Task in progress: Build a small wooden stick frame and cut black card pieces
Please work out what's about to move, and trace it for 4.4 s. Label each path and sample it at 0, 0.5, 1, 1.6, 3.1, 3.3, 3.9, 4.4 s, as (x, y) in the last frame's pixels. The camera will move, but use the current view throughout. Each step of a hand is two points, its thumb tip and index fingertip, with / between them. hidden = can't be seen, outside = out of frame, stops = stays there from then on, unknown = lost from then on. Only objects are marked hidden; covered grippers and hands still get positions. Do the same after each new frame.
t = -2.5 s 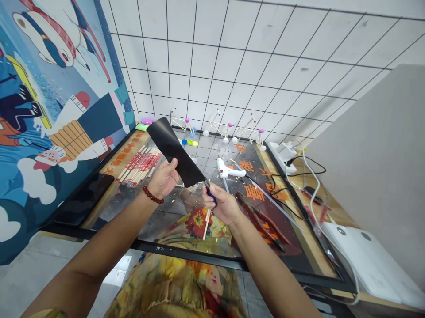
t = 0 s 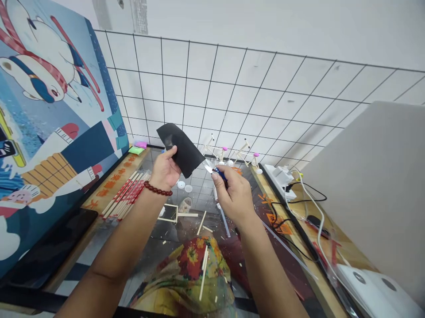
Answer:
black card sheet: (181, 148) (177, 147) (181, 146) (185, 142) (182, 138) (181, 138) (177, 139) (173, 139)
blue-handled snips: (216, 172) (217, 172) (221, 173) stops
left hand: (177, 147)/(180, 142) (174, 146)/(177, 141) (180, 146)/(180, 143) (187, 145)/(188, 143) (185, 143)/(187, 143) (186, 144)/(188, 144) (179, 142)/(181, 142) (176, 141)/(178, 140)
right hand: (214, 176)/(211, 171) (214, 175)/(213, 172) (217, 173)/(216, 170) (219, 175)/(221, 166) (221, 176)/(223, 169) (221, 176)/(222, 172) (221, 177)/(224, 168) (220, 177)/(223, 169)

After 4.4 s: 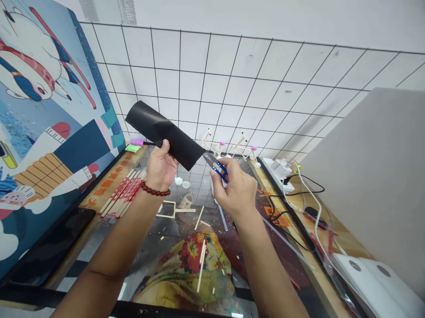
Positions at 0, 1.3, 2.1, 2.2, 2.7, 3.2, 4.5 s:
black card sheet: (165, 134) (166, 131) (173, 133) (174, 133) (174, 133) (167, 132) (165, 131)
left hand: (168, 137)/(170, 135) (171, 137)/(173, 136) (178, 139)/(180, 138) (179, 139)/(182, 138) (179, 139)/(182, 139) (170, 138)/(173, 136) (169, 136)/(171, 133)

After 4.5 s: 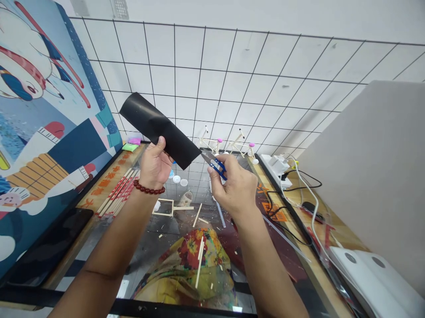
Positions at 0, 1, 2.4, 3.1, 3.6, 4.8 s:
black card sheet: (160, 129) (171, 129) (172, 134) (171, 131) (178, 135) (170, 133)
left hand: (164, 134)/(166, 131) (179, 139)/(181, 139) (175, 138)/(175, 136) (180, 140)/(180, 138) (182, 142)/(184, 141) (198, 153)/(190, 142)

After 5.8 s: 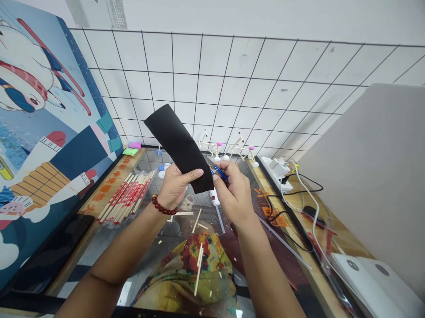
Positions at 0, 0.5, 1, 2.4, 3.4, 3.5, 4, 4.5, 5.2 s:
black card sheet: (180, 147) (177, 146) (174, 149) (175, 151) (178, 151) (177, 150) (176, 150) (184, 151) (183, 157)
left hand: (205, 171)/(199, 161) (196, 164)/(194, 156) (197, 165)/(193, 153) (192, 160)/(189, 150) (190, 157)/(188, 151) (190, 156)/(187, 152) (188, 156)/(186, 152) (198, 162)/(197, 159) (195, 161)/(193, 158)

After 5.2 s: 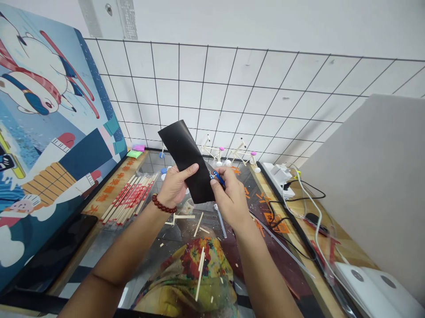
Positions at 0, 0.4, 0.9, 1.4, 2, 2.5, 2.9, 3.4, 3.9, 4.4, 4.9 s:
black card sheet: (188, 161) (185, 160) (188, 163) (190, 164) (186, 162) (186, 165) (191, 168) (192, 166) (195, 171) (196, 173) (200, 181)
left hand: (200, 165)/(197, 162) (198, 166)/(195, 161) (200, 167)/(197, 163) (202, 168)/(199, 164) (199, 167)/(194, 165) (200, 168)/(194, 166) (204, 173)/(201, 167) (198, 164)/(197, 164) (202, 167)/(201, 166) (202, 166)/(201, 166) (205, 172)/(203, 171)

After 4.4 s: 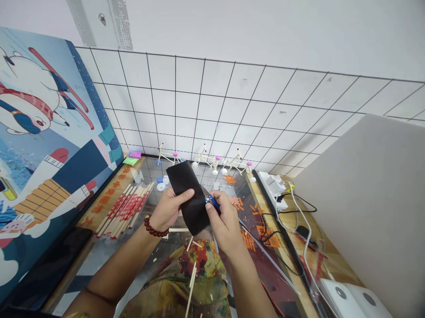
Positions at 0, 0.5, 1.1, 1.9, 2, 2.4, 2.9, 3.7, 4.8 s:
black card sheet: (189, 196) (193, 205) (191, 201) (191, 199) (191, 197) (196, 209) (194, 205) (194, 203) (199, 211)
blue-handled snips: (212, 201) (214, 202) (214, 202) (219, 200) (218, 201) (218, 202) (223, 201) (215, 202) (216, 200)
right hand: (208, 204)/(206, 200) (213, 206)/(209, 202) (213, 206)/(209, 202) (217, 205)/(214, 201) (216, 205)/(212, 202) (215, 206)/(212, 202) (221, 204)/(218, 201) (214, 205)/(211, 201) (215, 204)/(212, 201)

